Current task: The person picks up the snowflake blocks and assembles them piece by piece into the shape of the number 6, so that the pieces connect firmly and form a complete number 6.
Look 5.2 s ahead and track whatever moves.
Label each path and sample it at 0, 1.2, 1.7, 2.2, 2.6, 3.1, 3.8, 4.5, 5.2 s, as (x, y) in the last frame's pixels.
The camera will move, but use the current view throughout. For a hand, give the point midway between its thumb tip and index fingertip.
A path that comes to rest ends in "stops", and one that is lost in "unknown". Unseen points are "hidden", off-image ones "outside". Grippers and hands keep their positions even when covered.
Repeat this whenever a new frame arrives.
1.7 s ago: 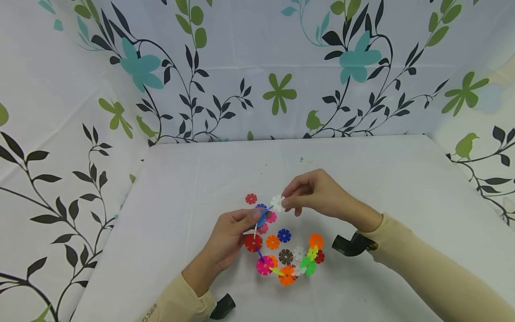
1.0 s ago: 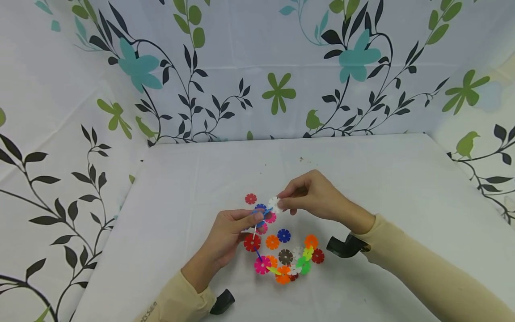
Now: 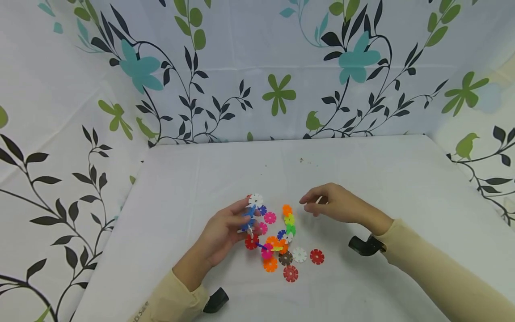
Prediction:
multicolored snowflake block assembly: (269, 237) (262, 230) (264, 231) (264, 237) (264, 239) (266, 238) (266, 239) (267, 241) (267, 247)
white snowflake block: (256, 200) (239, 198) (243, 203) (247, 205) (250, 207) (255, 206) (255, 207) (256, 210) (255, 212)
red snowflake block: (317, 257) (317, 257) (308, 251) (294, 219) (287, 208) (275, 199) (267, 200) (267, 204) (267, 209)
left hand: (247, 207) (232, 206) (235, 209) (244, 208) (246, 209) (249, 206) (249, 207) (252, 209) (252, 209)
right hand: (298, 206) (312, 256) (303, 248) (292, 219) (286, 208) (274, 202) (268, 203) (269, 207) (269, 212)

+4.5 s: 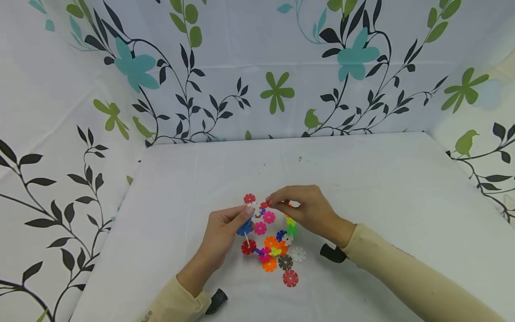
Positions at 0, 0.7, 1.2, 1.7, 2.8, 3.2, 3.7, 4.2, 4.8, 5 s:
multicolored snowflake block assembly: (266, 241) (265, 247) (264, 248) (260, 247) (258, 246) (257, 246) (258, 246) (260, 250) stops
white snowflake block: (254, 210) (254, 212) (255, 211) (243, 216) (238, 214) (237, 216) (238, 215) (242, 215) (248, 220) (248, 221)
red snowflake block: (265, 205) (265, 209) (264, 211) (251, 212) (246, 211) (246, 212) (246, 214) (251, 214) (260, 218) (260, 219)
white snowflake block: (299, 254) (299, 254) (299, 254) (299, 254) (299, 254) (298, 255) (299, 255) (290, 233) (273, 211) (271, 213)
right hand: (267, 207) (267, 212) (264, 214) (274, 197) (297, 250) (295, 253) (298, 252) (290, 230) (274, 209) (272, 211)

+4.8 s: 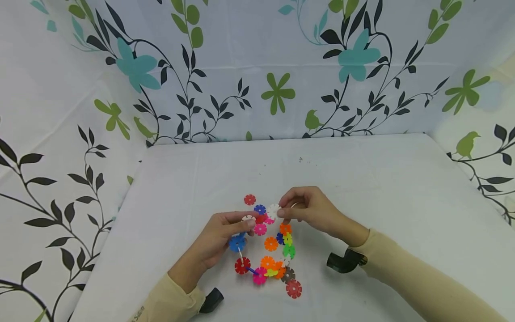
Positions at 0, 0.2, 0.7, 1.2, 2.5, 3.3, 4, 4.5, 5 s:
multicolored snowflake block assembly: (262, 252) (261, 252) (264, 253) (266, 252) (262, 249) (255, 242) stops
white snowflake block: (249, 221) (248, 222) (249, 223) (250, 223) hidden (231, 220) (230, 217) (232, 218) hidden
red snowflake block: (260, 218) (260, 220) (261, 221) (261, 221) (252, 218) (246, 215) (241, 213) (242, 211) hidden
white snowflake block: (274, 212) (272, 214) (272, 212) (272, 215) (258, 214) (250, 212) (249, 211) (251, 210) (254, 211)
dark blue snowflake block: (281, 238) (281, 238) (281, 238) (281, 238) (281, 238) (283, 237) (292, 234) (290, 208) (271, 207)
left hand: (253, 218) (253, 219) (254, 221) (254, 222) (250, 214) (243, 215) (241, 214) (243, 211) (244, 208)
right hand: (274, 209) (272, 211) (272, 211) (270, 214) (275, 205) (282, 234) (289, 231) (288, 206) (272, 210)

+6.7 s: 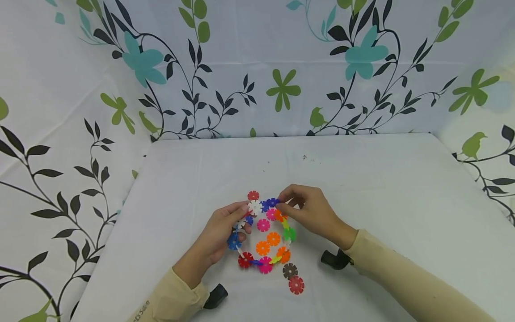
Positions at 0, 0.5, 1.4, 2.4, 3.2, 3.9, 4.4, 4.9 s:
dark blue snowflake block: (271, 203) (270, 205) (267, 205) (265, 213) stops
left hand: (246, 207) (246, 207) (251, 209) (251, 214) (252, 214) stops
right hand: (273, 205) (271, 206) (266, 209) (270, 203) (271, 219) (272, 215) stops

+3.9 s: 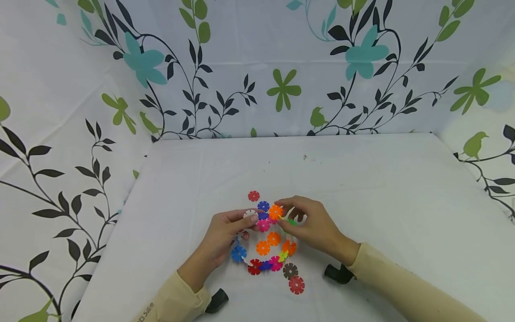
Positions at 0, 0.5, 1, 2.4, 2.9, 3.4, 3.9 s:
multicolored snowflake block assembly: (266, 241) (266, 240) (267, 238) (272, 237) (271, 234) (262, 230) (258, 233)
white snowflake block: hidden hidden hidden hidden (247, 216) (237, 213) (234, 213)
red snowflake block: hidden hidden hidden hidden (257, 211) (248, 208) (245, 207)
white snowflake block: (250, 216) (251, 215) (252, 214) (258, 215) (265, 204) (256, 200) (253, 201)
dark blue snowflake block: (263, 215) (264, 215) (265, 214) (270, 214) (274, 206) (267, 206) (263, 205)
left hand: (254, 214) (256, 213) (257, 213) (261, 215) (249, 217) (243, 208) (240, 207)
right hand: (272, 214) (273, 215) (274, 216) (280, 217) (285, 214) (281, 213) (282, 222)

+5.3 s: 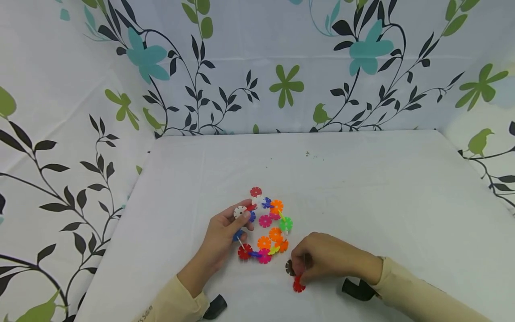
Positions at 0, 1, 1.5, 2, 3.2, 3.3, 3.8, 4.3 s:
multicolored snowflake block assembly: (263, 231) (268, 233) (272, 233) (274, 234) (273, 234) (272, 234) (266, 234) (268, 235)
white snowflake block: (240, 212) (250, 215) (255, 213) (257, 216) hidden hidden hidden hidden
red snowflake block: (251, 207) (262, 209) (266, 211) hidden hidden hidden hidden hidden
dark blue snowflake block: (267, 204) (278, 207) (283, 209) hidden hidden (283, 211) (270, 208) (273, 212)
red snowflake block: (299, 284) (280, 205) (278, 199) (269, 206) (266, 211) (263, 213) (250, 213) (250, 216)
right hand: (294, 277) (278, 201) (275, 197) (265, 204) (263, 200) (268, 190) (284, 194) (273, 213)

